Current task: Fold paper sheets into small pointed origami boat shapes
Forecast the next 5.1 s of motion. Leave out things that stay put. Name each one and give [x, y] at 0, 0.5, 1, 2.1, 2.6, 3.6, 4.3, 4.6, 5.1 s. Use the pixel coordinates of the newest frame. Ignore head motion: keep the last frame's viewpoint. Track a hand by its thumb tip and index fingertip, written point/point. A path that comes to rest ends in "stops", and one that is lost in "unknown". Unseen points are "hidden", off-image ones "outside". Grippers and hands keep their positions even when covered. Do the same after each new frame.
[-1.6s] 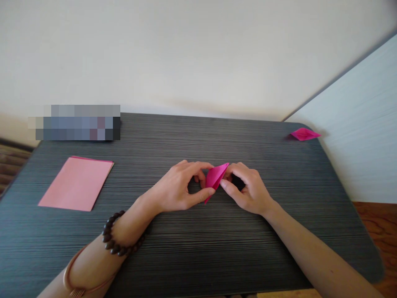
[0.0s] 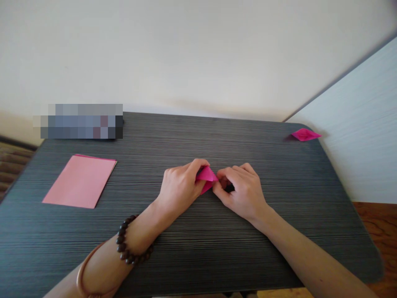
left hand: [202, 175]/[207, 167] [200, 176]/[205, 168] [208, 179]/[215, 167] [200, 173]/[206, 170] [205, 171]/[204, 168] [194, 179]/[204, 172] [195, 180]/[202, 172] [196, 176]/[202, 167] [194, 173]/[201, 171]
right hand: [216, 180]/[218, 182] [219, 180]/[219, 181] [225, 175]/[221, 176] [220, 176]/[215, 172] [219, 179]/[215, 174] [221, 182]/[211, 178] [222, 182]/[211, 178] [222, 183]/[210, 176] [222, 184]/[207, 175]

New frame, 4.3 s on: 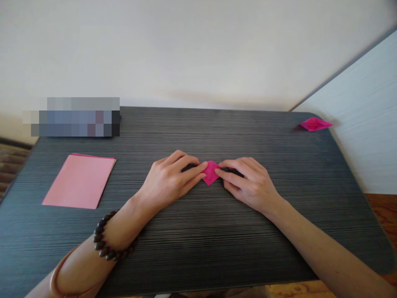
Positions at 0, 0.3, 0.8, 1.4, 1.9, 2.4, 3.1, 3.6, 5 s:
left hand: [199, 176]/[206, 168] [200, 172]/[206, 163] [197, 169]/[205, 166] [206, 174]/[203, 167] [206, 174]/[210, 164] [205, 174]/[210, 162] [210, 179]/[209, 160] [211, 179]/[208, 156] [210, 180]/[206, 163]
right hand: [227, 178]/[215, 174] [227, 178]/[214, 172] [227, 179]/[212, 171] [227, 183]/[215, 172] [231, 183]/[219, 174] [229, 186]/[218, 177] [232, 183]/[222, 176] [224, 178]/[216, 167] [223, 181]/[211, 167]

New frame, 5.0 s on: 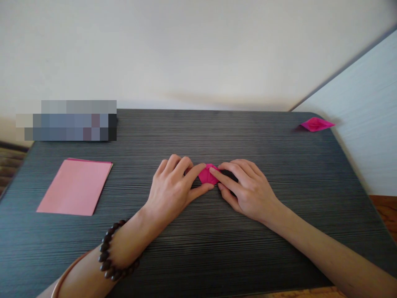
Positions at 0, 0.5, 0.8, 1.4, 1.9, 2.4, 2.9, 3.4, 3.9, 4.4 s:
left hand: [209, 185]/[205, 166] [209, 186]/[204, 167] [209, 185]/[203, 166] [210, 186]/[200, 169] [212, 186]/[197, 176] [208, 189]/[208, 180] [205, 185]/[210, 177] stops
right hand: [223, 185]/[210, 171] [221, 183]/[211, 166] [220, 183]/[210, 167] [221, 183]/[211, 168] [221, 183]/[210, 169] [219, 186]/[215, 169] [221, 185]/[215, 175] [222, 184]/[215, 176] [222, 181]/[218, 177] [221, 179]/[220, 176]

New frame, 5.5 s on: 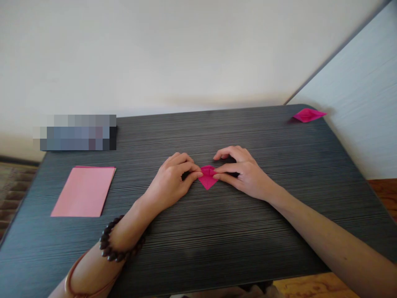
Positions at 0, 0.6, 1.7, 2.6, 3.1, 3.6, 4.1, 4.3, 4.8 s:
left hand: [201, 173]/[200, 175] [200, 174]/[198, 175] [202, 176]/[198, 178] [202, 176]/[196, 176] [201, 176]/[205, 173] [199, 177]/[206, 172] [201, 185]/[205, 177] [201, 183]/[205, 175] [206, 184]/[206, 177]
right hand: [216, 178]/[214, 175] [217, 170]/[217, 171] [215, 181]/[212, 180] [216, 174]/[222, 174] [215, 174]/[220, 172] [217, 173]/[216, 173] [218, 175]/[214, 174] [216, 186]/[213, 172] [219, 175]/[217, 177]

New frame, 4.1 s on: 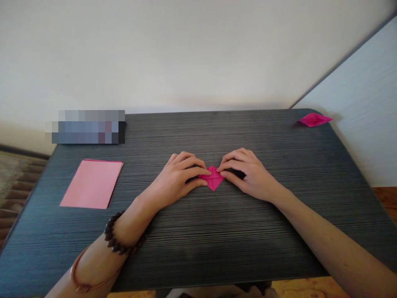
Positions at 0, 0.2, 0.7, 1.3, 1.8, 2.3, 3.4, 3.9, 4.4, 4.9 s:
left hand: [206, 183]/[210, 176] [206, 181]/[210, 173] [211, 182]/[211, 175] [209, 178]/[206, 177] [199, 182]/[212, 184] [201, 184]/[211, 183] [216, 185]/[204, 185] [213, 180]/[208, 181] [206, 175]/[208, 178] [204, 176]/[206, 176]
right hand: [223, 174]/[218, 173] [221, 185]/[217, 171] [225, 174]/[222, 176] [221, 179]/[218, 175] [229, 182]/[218, 182] [232, 184]/[219, 184] [222, 176]/[220, 177] [222, 174]/[216, 171] [228, 173]/[219, 172] [221, 174]/[217, 172]

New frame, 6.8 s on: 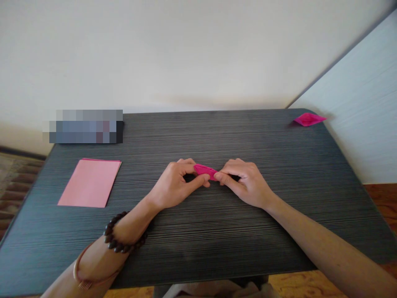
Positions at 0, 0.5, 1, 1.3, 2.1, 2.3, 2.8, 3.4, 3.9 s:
magenta folded origami paper: [207, 172] [209, 174] [210, 176] [210, 172] [208, 171] [208, 171] [207, 173] [214, 178] [214, 178]
left hand: [210, 177]/[210, 183] [207, 171]/[208, 180] [205, 169]/[199, 187] [208, 175]/[209, 161] [207, 174]/[207, 164] [206, 173]/[206, 163] [213, 179]/[201, 164] [213, 188]/[211, 175] [211, 178]/[208, 180]
right hand: [217, 176]/[220, 185] [217, 179]/[223, 188] [218, 178]/[224, 189] [219, 175]/[223, 185] [215, 182]/[213, 173] [215, 180]/[214, 171] [211, 186]/[215, 176] [221, 182]/[218, 182] [223, 179]/[221, 186]

